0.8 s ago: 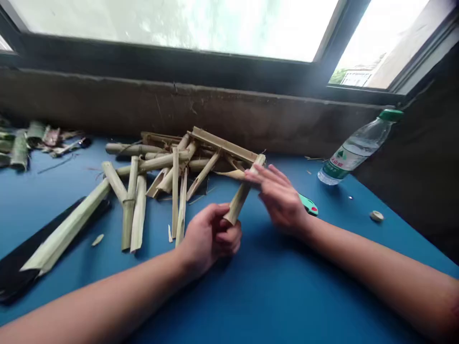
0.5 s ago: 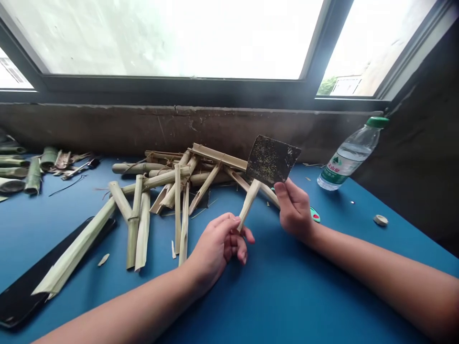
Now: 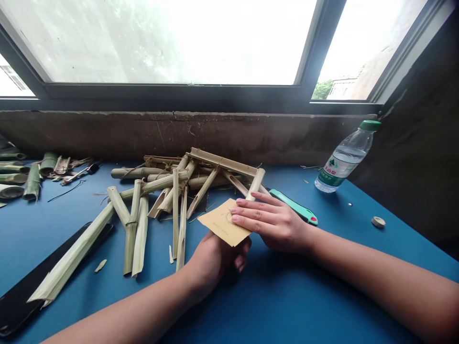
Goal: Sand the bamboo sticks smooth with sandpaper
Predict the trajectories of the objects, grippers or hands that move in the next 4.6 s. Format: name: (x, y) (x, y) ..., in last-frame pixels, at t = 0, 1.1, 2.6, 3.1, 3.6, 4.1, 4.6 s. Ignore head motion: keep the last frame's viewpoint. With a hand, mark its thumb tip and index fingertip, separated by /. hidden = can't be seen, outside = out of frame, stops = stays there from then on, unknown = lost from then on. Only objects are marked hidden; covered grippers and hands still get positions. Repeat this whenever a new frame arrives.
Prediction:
short carved bamboo stick: (250, 199) (239, 207) (243, 197) (239, 196) (236, 207) (237, 209) (238, 205)
sandpaper piece: (227, 223) (263, 165) (222, 222) (225, 214) (261, 161) (259, 172) (252, 209)
left hand: (239, 218)/(250, 224) (235, 226)/(245, 229) (244, 223)/(247, 234) (236, 219)/(246, 233) (234, 219)/(240, 237) (245, 226)/(247, 218) (243, 220)/(240, 228)
right hand: (255, 224)/(233, 220) (271, 183)/(261, 172) (254, 218)/(233, 209) (255, 216)/(235, 207) (269, 182)/(258, 175) (271, 181)/(261, 186) (265, 197)/(268, 211)

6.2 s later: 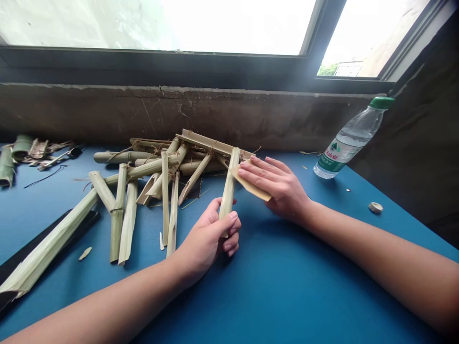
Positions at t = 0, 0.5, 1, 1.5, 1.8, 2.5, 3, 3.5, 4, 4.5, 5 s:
short carved bamboo stick: (228, 192) (233, 193) (232, 189) (233, 184) (232, 185) (238, 184) stops
sandpaper piece: (252, 183) (243, 207) (249, 187) (245, 200) (248, 194) (244, 200) (241, 204) (240, 204) (241, 203) (248, 187) (248, 188)
left hand: (240, 212)/(236, 208) (240, 216)/(236, 210) (241, 214)/(238, 203) (235, 211)/(236, 207) (237, 211)/(234, 189) (239, 226)/(238, 209) (239, 227)/(236, 214) (239, 226)/(232, 221) (239, 228)/(232, 221) (229, 205)/(233, 212) (228, 201)/(236, 211)
right hand: (258, 189)/(238, 174) (248, 212)/(226, 205) (254, 197)/(231, 184) (249, 207)/(229, 196) (251, 202)/(231, 191) (245, 213)/(228, 204) (244, 214)/(226, 212) (243, 216)/(223, 208) (242, 215)/(224, 207) (251, 194)/(234, 184) (250, 193)/(234, 184)

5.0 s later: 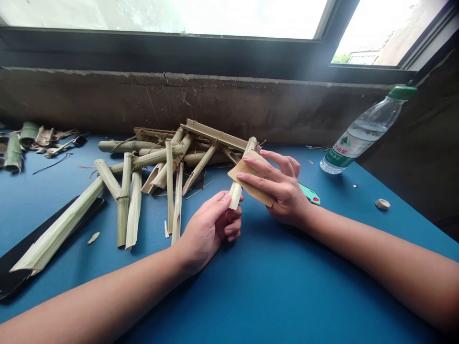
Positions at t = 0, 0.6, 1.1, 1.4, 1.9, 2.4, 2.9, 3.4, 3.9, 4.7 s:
short carved bamboo stick: (242, 174) (242, 173) (239, 173) (238, 172) (240, 174) (240, 175) (239, 174) (241, 184) (239, 180) (241, 184)
sandpaper piece: (253, 180) (250, 185) (247, 193) (250, 186) (246, 190) (244, 192) (247, 184) (270, 164) stops
left hand: (233, 192)/(241, 202) (231, 194)/(232, 206) (226, 195)/(227, 204) (227, 194)/(225, 207) (229, 196)/(227, 206) (228, 199)/(228, 204) (229, 196)/(228, 204) (229, 200)/(239, 212) (232, 193)/(234, 208) (234, 195)/(244, 195)
right hand: (255, 185)/(239, 175) (257, 197)/(236, 188) (254, 211)/(230, 201) (254, 209)/(232, 202) (255, 206)/(230, 199) (253, 206)/(229, 204) (254, 198)/(233, 194) (267, 163)/(258, 151) stops

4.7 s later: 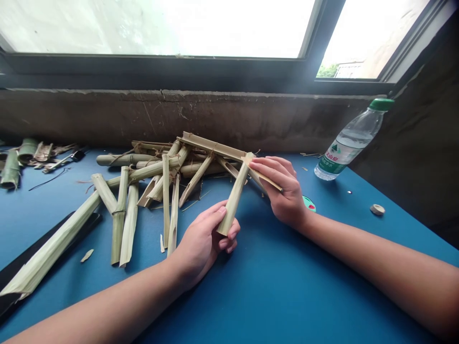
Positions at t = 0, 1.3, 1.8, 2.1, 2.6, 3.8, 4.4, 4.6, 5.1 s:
sandpaper piece: (264, 176) (240, 196) (264, 156) (238, 185) (245, 183) (258, 170) (252, 173) (245, 181) (248, 177)
left hand: (229, 206)/(239, 205) (225, 203)/(227, 219) (226, 202)/(239, 202) (233, 207)/(236, 208) (237, 207)/(234, 198) (242, 214)/(232, 197) (241, 211)/(235, 196) (242, 211)/(239, 200) (242, 214)/(234, 205)
right hand: (261, 175)/(250, 164) (253, 206)/(227, 192) (269, 167)/(258, 152) (251, 198)/(231, 181) (254, 198)/(233, 181) (262, 179)/(249, 162) (259, 184)/(244, 173) (252, 193)/(235, 184) (256, 188)/(237, 176)

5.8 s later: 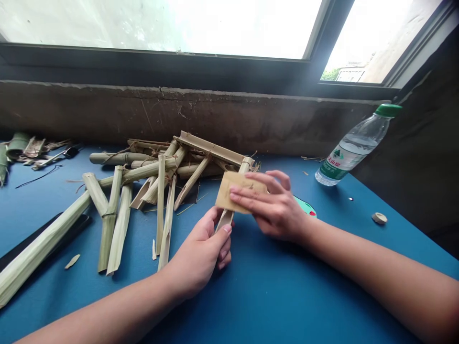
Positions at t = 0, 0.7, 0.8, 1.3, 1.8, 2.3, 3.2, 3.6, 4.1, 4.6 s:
sandpaper piece: (241, 193) (248, 177) (245, 183) (246, 177) (237, 193) (240, 185) (270, 157) (267, 158) (255, 174) (240, 192)
left hand: (239, 220)/(235, 216) (236, 218)/(234, 215) (236, 218)/(234, 216) (234, 217)/(232, 220) (235, 218)/(232, 219) (235, 220)/(232, 218) (233, 213)/(238, 218) (233, 212)/(238, 216) (226, 210)/(234, 216) (235, 214)/(237, 212)
right hand: (253, 203)/(231, 194) (256, 196)/(235, 183) (254, 199)/(234, 188) (256, 194)/(236, 182) (250, 200)/(229, 191) (251, 194)/(232, 184) (276, 166)/(269, 153) (273, 168)/(265, 154) (262, 180)/(248, 166) (252, 204)/(229, 195)

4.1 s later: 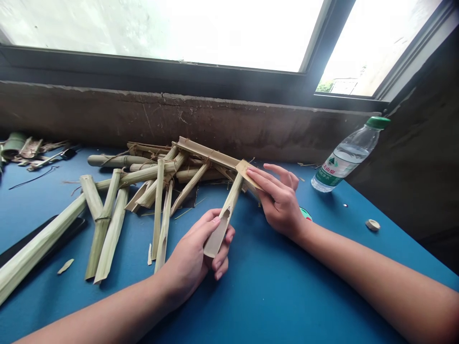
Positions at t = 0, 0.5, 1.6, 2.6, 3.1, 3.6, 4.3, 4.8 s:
short carved bamboo stick: (227, 210) (231, 212) (228, 208) (228, 209) (230, 210) (231, 210) (234, 213) (235, 215)
sandpaper piece: (253, 180) (239, 197) (239, 196) (260, 174) (252, 183) (255, 209) (262, 264) (262, 264)
left hand: (224, 215)/(232, 221) (233, 219)/(235, 217) (224, 214)/(231, 218) (230, 219)/(240, 221) (229, 215)/(234, 224) (231, 224)/(233, 212) (242, 232)/(240, 210) (242, 234)/(241, 213)
right hand: (260, 186)/(247, 172) (250, 209)/(227, 201) (251, 208)/(231, 199) (264, 183)/(253, 170) (260, 191)/(248, 179) unknown

